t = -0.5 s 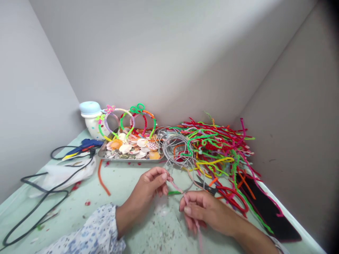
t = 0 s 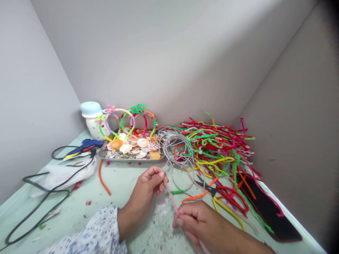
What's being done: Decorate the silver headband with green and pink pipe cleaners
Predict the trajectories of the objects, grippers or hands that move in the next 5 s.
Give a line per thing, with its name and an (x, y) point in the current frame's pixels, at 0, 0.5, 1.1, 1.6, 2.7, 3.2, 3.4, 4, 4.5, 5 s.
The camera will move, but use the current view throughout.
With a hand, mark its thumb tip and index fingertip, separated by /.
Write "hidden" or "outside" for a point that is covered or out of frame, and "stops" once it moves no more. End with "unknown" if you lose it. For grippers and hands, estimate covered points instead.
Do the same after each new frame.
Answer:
light pink pipe cleaner: (177, 213) (182, 201) (173, 210) (173, 203) (164, 199) (183, 198) (197, 147) (193, 147) (215, 158) (228, 162)
left hand: (166, 173)/(164, 176) (156, 163)/(154, 166) (155, 161)/(153, 165) (147, 156)/(146, 158) (135, 143)/(133, 145) (140, 142)/(143, 143) (154, 151)/(154, 153) (192, 201)/(189, 216) (192, 206)/(190, 212) (183, 196)/(180, 208)
right hand: (176, 219)/(179, 234) (183, 208)/(181, 218) (173, 225)/(173, 240) (186, 226)/(184, 244) outside (184, 236)/(184, 248) (192, 196)/(188, 204) (188, 192)/(183, 195) (196, 186)/(191, 188) (200, 184)/(192, 187)

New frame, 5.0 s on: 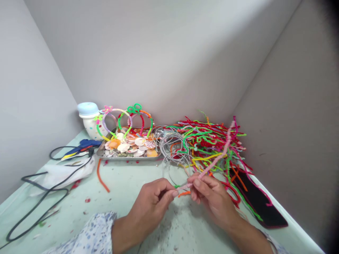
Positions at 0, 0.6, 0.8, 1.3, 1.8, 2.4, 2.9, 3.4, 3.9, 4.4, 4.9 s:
light pink pipe cleaner: (220, 157) (226, 164) (218, 158) (219, 162) (216, 165) (213, 163) (213, 164) (217, 164) (217, 160) (206, 159) (222, 161)
silver headband with green and orange wrapped ends: (181, 174) (181, 174) (181, 174) (181, 174) (181, 174) (181, 174) (181, 174) (181, 174) (181, 174) (181, 174) (183, 184)
left hand: (177, 190)/(175, 202) (179, 188)/(180, 193) (179, 186)/(184, 200) (181, 190)/(185, 202) (179, 188)/(183, 203) (179, 190)/(185, 201) (183, 199)/(182, 218) (182, 195)/(183, 215) (181, 195)/(180, 212) (182, 202)/(183, 214) (176, 189)/(178, 188)
right hand: (194, 179)/(187, 182) (193, 179)/(186, 182) (189, 182)/(184, 184) (214, 159)/(205, 164) (216, 156)/(209, 163) (211, 156)/(204, 161) (210, 157)/(204, 163) (241, 141)/(231, 145) (249, 139)/(239, 142) (183, 193)/(182, 196) (197, 182)/(197, 183)

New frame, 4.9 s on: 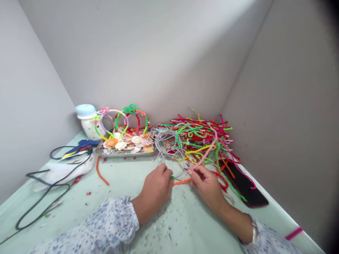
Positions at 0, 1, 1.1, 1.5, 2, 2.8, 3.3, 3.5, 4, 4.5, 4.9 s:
light pink pipe cleaner: (209, 150) (234, 205) (234, 205) (237, 213) (236, 215) (235, 219) (231, 226) (231, 230) stops
silver headband with green and orange wrapped ends: (176, 173) (190, 177) (191, 177) (190, 178) (191, 177) (193, 178) stops
left hand: (171, 179)/(173, 178) (180, 184)/(181, 188) (181, 184)/(182, 189) (184, 186)/(186, 189) (188, 191)/(194, 189) (187, 190)/(189, 186) (185, 188)/(187, 184) (185, 189)/(186, 185) (186, 190)/(187, 187) stops
right hand: (188, 170)/(188, 171) (192, 186)/(190, 186) (191, 186)/(190, 186) (193, 187)/(190, 187) (195, 189)/(191, 187) (193, 190)/(190, 188) (192, 192)/(188, 189) (191, 194)/(186, 191) (193, 195)/(188, 192) stops

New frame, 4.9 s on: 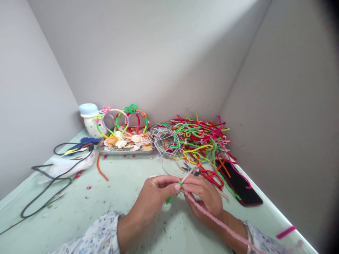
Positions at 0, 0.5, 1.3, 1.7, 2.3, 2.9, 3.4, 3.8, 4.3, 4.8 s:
light pink pipe cleaner: (220, 224) (219, 226) (214, 225) (214, 224) (223, 219) (228, 215) (225, 218) (226, 220) (224, 219) (220, 223)
silver headband with green and orange wrapped ends: (188, 176) (188, 176) (188, 175) (187, 176) (182, 179) (182, 180) (182, 181) (181, 181) (183, 180) (186, 179)
left hand: (182, 186)/(182, 182) (181, 186)/(183, 183) (182, 188)/(182, 184) (180, 186)/(181, 185) (176, 187)/(183, 184) (181, 184)/(182, 185) (183, 182)/(175, 204) (183, 184)/(176, 200) (181, 182)/(178, 195) (179, 182)/(177, 192)

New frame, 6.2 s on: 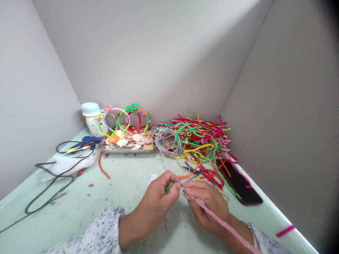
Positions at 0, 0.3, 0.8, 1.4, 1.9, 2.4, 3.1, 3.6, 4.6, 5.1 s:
light pink pipe cleaner: (220, 222) (222, 220) (225, 219) (227, 208) (254, 173) (233, 150) (197, 133) (177, 145) (176, 149) (175, 151)
silver headband with green and orange wrapped ends: (186, 179) (186, 178) (184, 178) (176, 171) (173, 167) (174, 166) (178, 170) (186, 176) (178, 169) (176, 168)
left hand: (180, 183)/(179, 189) (181, 185)/(182, 190) (179, 188)/(182, 191) (178, 191)/(181, 195) (175, 190)/(180, 191) (170, 192)/(179, 194) (169, 180)/(173, 183) (175, 184)/(178, 190) (173, 188)/(178, 190) (171, 188)/(177, 190)
right hand: (190, 195)/(186, 192) (191, 193)/(186, 191) (191, 192)/(186, 190) (189, 184)/(185, 185) (183, 178)/(182, 184) (180, 182)/(181, 186) (192, 178)/(191, 176) (180, 184)/(177, 176) (181, 183)/(181, 192) (180, 182)/(183, 194)

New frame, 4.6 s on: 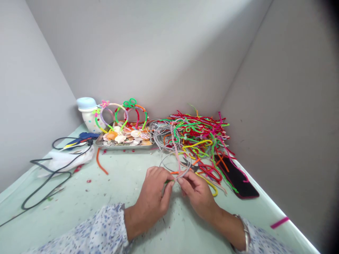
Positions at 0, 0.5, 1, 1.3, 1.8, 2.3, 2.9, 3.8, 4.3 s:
light pink pipe cleaner: (175, 145) (173, 146) (174, 146) (174, 149) (177, 149) (180, 153) (210, 218) (202, 219) (213, 211)
left hand: (172, 183)/(176, 184) (170, 182)/(175, 184) (170, 181)/(178, 179) (170, 179)/(177, 178) (171, 181)/(178, 180) (170, 179)/(176, 178) (166, 173)/(169, 174) (173, 180)/(177, 182) (173, 183)/(178, 183)
right hand: (180, 178)/(180, 187) (178, 177)/(182, 188) (178, 176)/(180, 186) (179, 176)/(179, 185) (183, 169)/(180, 173) (188, 166)/(185, 172) (179, 185)/(177, 170) (183, 186)/(176, 184) (182, 184)/(177, 182)

